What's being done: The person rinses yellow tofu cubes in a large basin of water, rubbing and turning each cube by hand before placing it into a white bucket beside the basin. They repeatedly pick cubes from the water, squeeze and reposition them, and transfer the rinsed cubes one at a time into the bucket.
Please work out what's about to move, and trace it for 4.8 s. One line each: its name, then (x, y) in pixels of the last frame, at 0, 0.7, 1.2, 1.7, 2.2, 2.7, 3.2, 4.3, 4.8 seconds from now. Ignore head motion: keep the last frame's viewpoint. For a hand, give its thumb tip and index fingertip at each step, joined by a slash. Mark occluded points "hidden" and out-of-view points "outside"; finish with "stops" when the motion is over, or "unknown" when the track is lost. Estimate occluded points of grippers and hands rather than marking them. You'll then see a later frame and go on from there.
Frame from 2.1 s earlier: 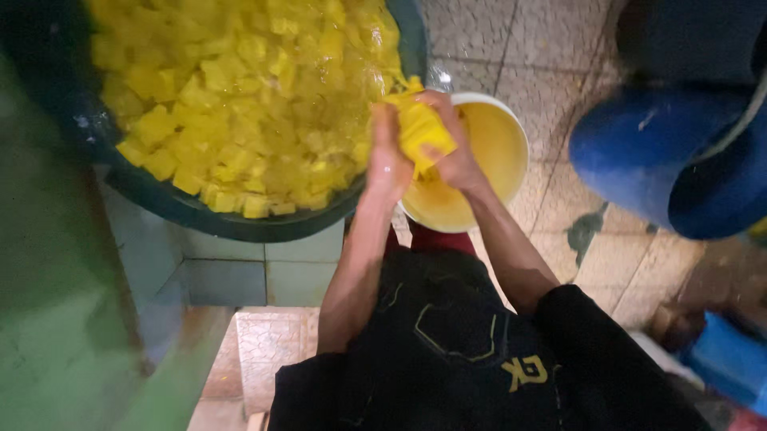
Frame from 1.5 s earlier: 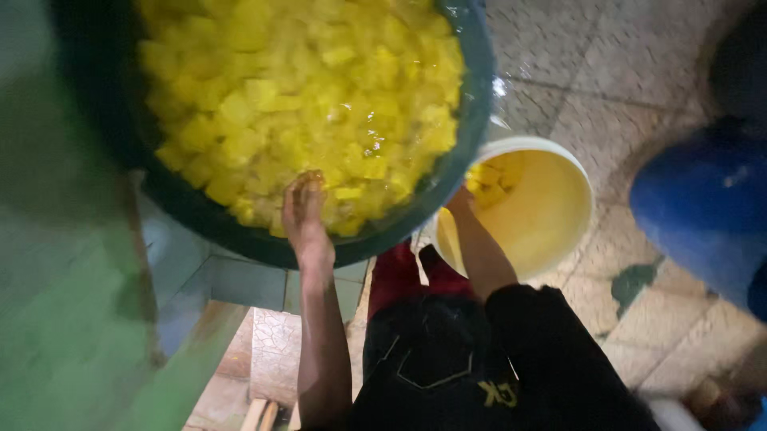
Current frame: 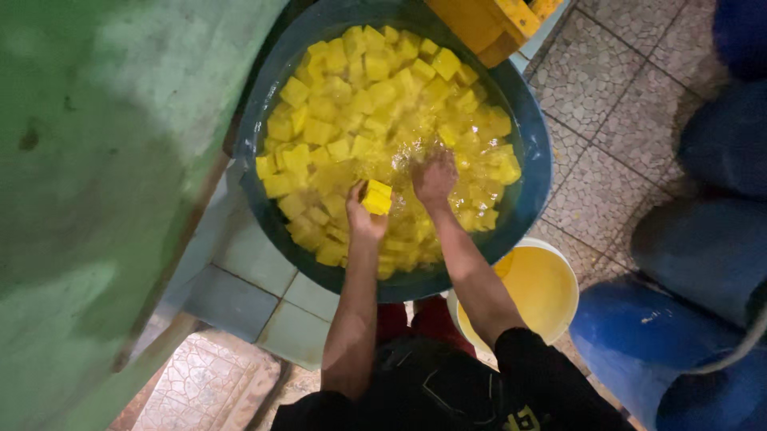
stack of yellow tofu cubes: (378, 198) (356, 195) (362, 200) (455, 227) (477, 253) hidden hidden hidden hidden
stack of yellow tofu cubes: hidden hidden hidden hidden hidden hidden hidden (343, 192) (330, 215)
left hand: (356, 164)/(370, 162) (323, 167)/(350, 157) (337, 181)/(354, 165) (431, 203)/(456, 189) (434, 237)/(430, 216) (393, 198)/(383, 183) (383, 163)/(372, 142) (321, 164)/(317, 160) (310, 191)/(333, 178)
right hand: (404, 152)/(431, 141) (360, 136)/(375, 108) (389, 161)/(402, 133) (451, 238)/(483, 205) (477, 243)/(490, 234) (509, 239)/(516, 228) (390, 208)/(400, 188) (339, 162)/(336, 137) (349, 156)/(348, 131)

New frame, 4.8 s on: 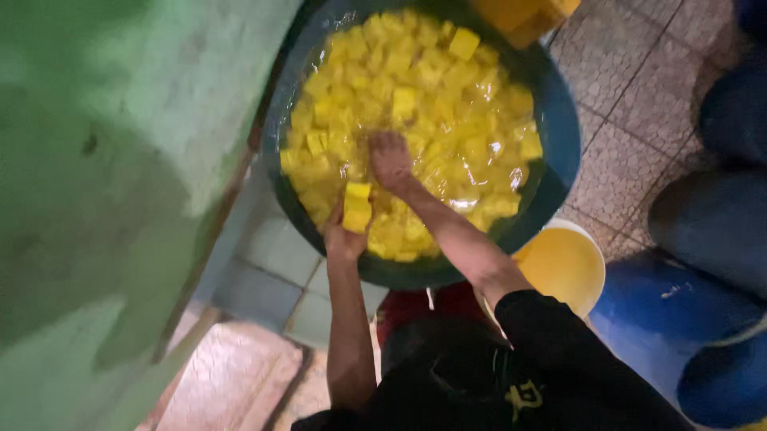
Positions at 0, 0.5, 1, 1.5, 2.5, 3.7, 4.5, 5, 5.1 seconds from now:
stack of yellow tofu cubes: (357, 207) (409, 216) (528, 263) hidden hidden hidden hidden hidden hidden
stack of yellow tofu cubes: hidden hidden hidden hidden (361, 215) (335, 221) (441, 242) (516, 257) (508, 249)
left hand: (336, 184)/(358, 171) (374, 198)/(405, 182) (484, 235)/(475, 214) (420, 227)/(405, 212) (338, 192)/(350, 181) (312, 217)/(319, 199) (404, 229)/(436, 210) (473, 275)/(465, 248) (462, 285)/(452, 257)
right hand: (371, 148)/(368, 123) (409, 242)/(414, 200) (522, 257)/(522, 248) (490, 273)/(505, 260) (345, 156)/(352, 128) (307, 180)/(317, 163) (445, 274)/(453, 231) (513, 258)/(518, 241) (512, 252)/(518, 237)

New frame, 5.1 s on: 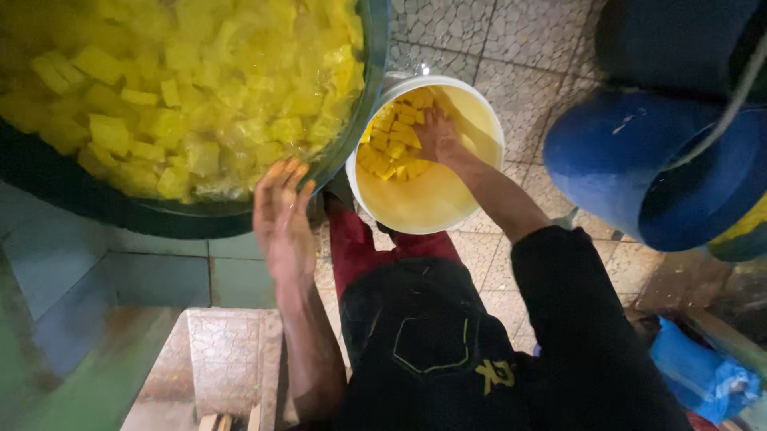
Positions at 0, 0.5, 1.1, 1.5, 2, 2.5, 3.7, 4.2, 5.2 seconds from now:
stack of yellow tofu cubes: hidden hidden (221, 152) (180, 152) (112, 149) (114, 161) (412, 121) hidden hidden
left hand: (292, 200)/(279, 169) (232, 153)/(192, 138) (194, 128)/(199, 131) (122, 130)/(148, 121) (61, 138)/(64, 115) (74, 161)/(78, 136) (346, 161)/(338, 131) (244, 151)/(236, 144) (133, 92)/(162, 91)
right hand: (414, 136)/(417, 115) (408, 111)/(414, 108) (208, 98)/(216, 76) (159, 100)/(186, 78) (49, 100)/(49, 75) (41, 96)/(38, 46) (423, 101)/(418, 98) (414, 86)/(422, 77) (142, 81)/(138, 53)

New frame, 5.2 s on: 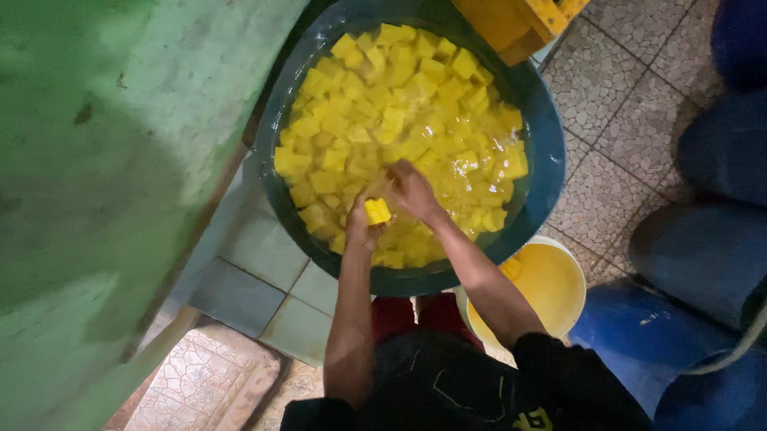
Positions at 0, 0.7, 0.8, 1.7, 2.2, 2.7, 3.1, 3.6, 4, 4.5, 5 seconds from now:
stack of yellow tofu cubes: (378, 212) (384, 215) (396, 225) (522, 271) hidden hidden hidden hidden hidden hidden hidden
stack of yellow tofu cubes: hidden hidden hidden hidden hidden hidden hidden (372, 166) (360, 136) (352, 154) (375, 172)
left hand: (363, 178)/(374, 182) (358, 195)/(372, 184) (379, 203)/(394, 193) (507, 292)/(498, 278) (463, 296)/(464, 288) (428, 215)/(426, 189) (403, 205)/(390, 189) (350, 139)/(363, 133) (336, 106)/(353, 99) (331, 126)/(345, 116) (345, 142)/(378, 134)
right hand: (376, 176)/(380, 158) (388, 217)/(394, 194) (399, 245)/(414, 207) (523, 263)/(522, 255) (533, 239)/(525, 232) (442, 199)/(448, 183) (403, 188)/(421, 156) (416, 97)/(432, 80) (370, 95)/(386, 68) (355, 77)/(369, 48) (399, 52)/(424, 17)

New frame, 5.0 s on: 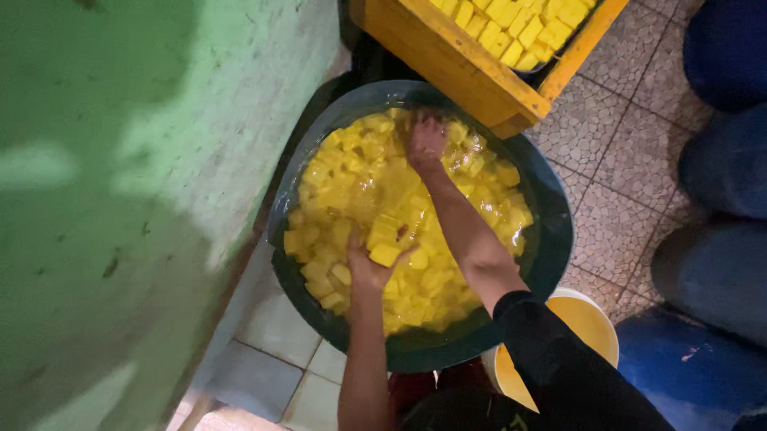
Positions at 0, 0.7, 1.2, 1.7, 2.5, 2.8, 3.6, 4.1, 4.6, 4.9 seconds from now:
stack of yellow tofu cubes: (386, 243) (428, 255) (550, 326) hidden hidden hidden hidden hidden hidden hidden
stack of yellow tofu cubes: hidden hidden hidden hidden hidden (431, 176) (401, 202) (401, 234) (404, 235) (391, 243)
left hand: (355, 218)/(385, 207) (382, 240)/(419, 221) (536, 313)/(532, 282) (443, 300)/(438, 286) (463, 167)/(473, 139) (445, 155)/(443, 153) (385, 169)/(396, 170) (388, 209)/(403, 200) (389, 207)/(403, 201) (371, 224)/(385, 219)
right hand: (397, 130)/(417, 98) (434, 282)/(455, 245) (545, 311)/(542, 293) (504, 300)/(513, 286) (461, 155)/(484, 146) (446, 169)/(462, 142) (402, 181)/(408, 155) (401, 126)/(423, 115) (423, 154)/(427, 142) (435, 204)/(438, 190)

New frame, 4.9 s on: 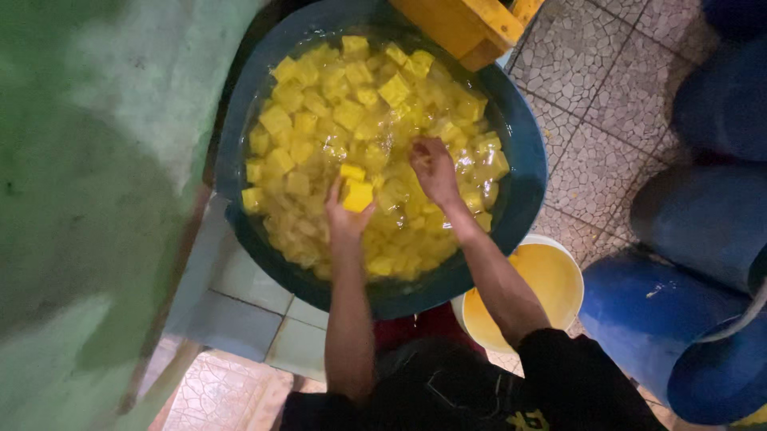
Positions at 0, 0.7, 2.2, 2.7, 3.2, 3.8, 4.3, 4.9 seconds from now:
stack of yellow tofu cubes: (356, 190) (339, 223) (468, 254) (491, 265) hidden hidden hidden hidden
yellow tofu cube: hidden hidden hidden hidden hidden hidden (390, 219) (393, 248)
left hand: (333, 170)/(349, 163) (321, 205)/(333, 191) (461, 228)/(474, 215) (445, 284)/(440, 260) (408, 229)/(397, 215) (421, 214)/(417, 182) (406, 217)/(387, 197) (389, 247)/(386, 221)
right hand: (403, 145)/(406, 130) (347, 165)/(355, 145) (470, 257)/(494, 226) (483, 256)/(502, 241) (514, 244)/(519, 234) (436, 208)/(439, 192) (512, 255)/(526, 242) (459, 210)/(464, 193)

